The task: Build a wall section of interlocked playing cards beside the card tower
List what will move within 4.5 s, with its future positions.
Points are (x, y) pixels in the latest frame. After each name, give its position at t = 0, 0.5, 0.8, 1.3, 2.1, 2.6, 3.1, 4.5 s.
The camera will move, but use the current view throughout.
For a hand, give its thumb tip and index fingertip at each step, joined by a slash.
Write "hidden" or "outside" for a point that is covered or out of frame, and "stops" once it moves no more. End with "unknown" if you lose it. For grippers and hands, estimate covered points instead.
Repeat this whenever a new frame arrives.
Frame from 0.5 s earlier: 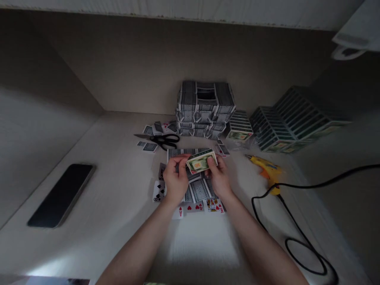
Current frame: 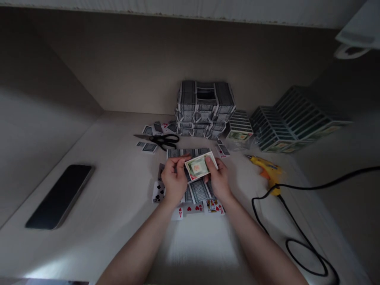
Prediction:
green playing card box: (201, 166) (202, 165) (201, 164) (209, 155) (210, 156) (207, 159) (204, 165) (200, 168)
left hand: (182, 160)/(184, 160) (186, 158)/(186, 156) (188, 160)/(187, 158) (188, 160)/(183, 158) (190, 168)/(199, 167) (185, 166)/(194, 158) (185, 162)/(188, 149) (183, 156)/(180, 148)
right hand: (208, 159)/(206, 167) (208, 158)/(208, 166) (208, 158)/(208, 165) (218, 154)/(213, 156) (219, 153)/(214, 158) (218, 154)/(212, 159) (215, 155)/(212, 163) (210, 158)/(208, 167)

